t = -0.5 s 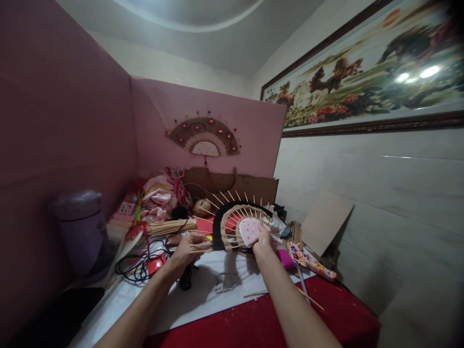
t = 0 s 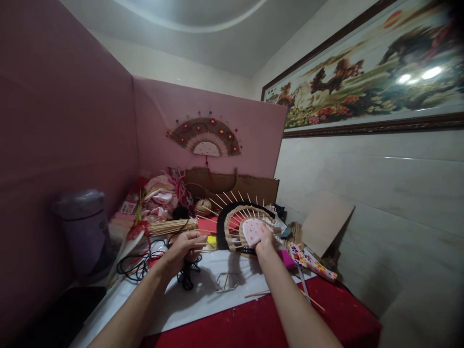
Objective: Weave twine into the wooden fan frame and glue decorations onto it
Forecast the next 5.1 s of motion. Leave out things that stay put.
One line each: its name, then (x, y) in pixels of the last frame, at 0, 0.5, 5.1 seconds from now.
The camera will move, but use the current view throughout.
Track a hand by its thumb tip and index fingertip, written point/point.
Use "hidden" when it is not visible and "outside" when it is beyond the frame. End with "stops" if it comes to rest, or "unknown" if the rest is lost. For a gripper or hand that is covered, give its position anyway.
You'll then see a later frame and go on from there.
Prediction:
black twine: (186, 272) (184, 263) (183, 259)
left hand: (209, 235)/(198, 244) (200, 230)/(189, 241) (191, 226)/(192, 229)

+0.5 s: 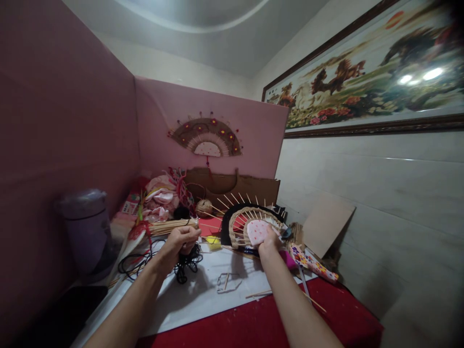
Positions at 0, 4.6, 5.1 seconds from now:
left hand: (202, 230)/(190, 241) (192, 226)/(193, 229) (192, 226)/(192, 230)

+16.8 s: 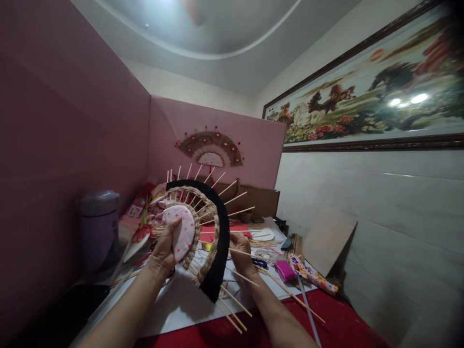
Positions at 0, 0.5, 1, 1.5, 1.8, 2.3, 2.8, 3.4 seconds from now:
wooden fan frame with black weave and pink center: (197, 230) (192, 231) (190, 232) (189, 232) (188, 231) (188, 230) (189, 231) (185, 229)
black twine: hidden (230, 233) (231, 227) (235, 226) (238, 222) (232, 228) (224, 233) (224, 231)

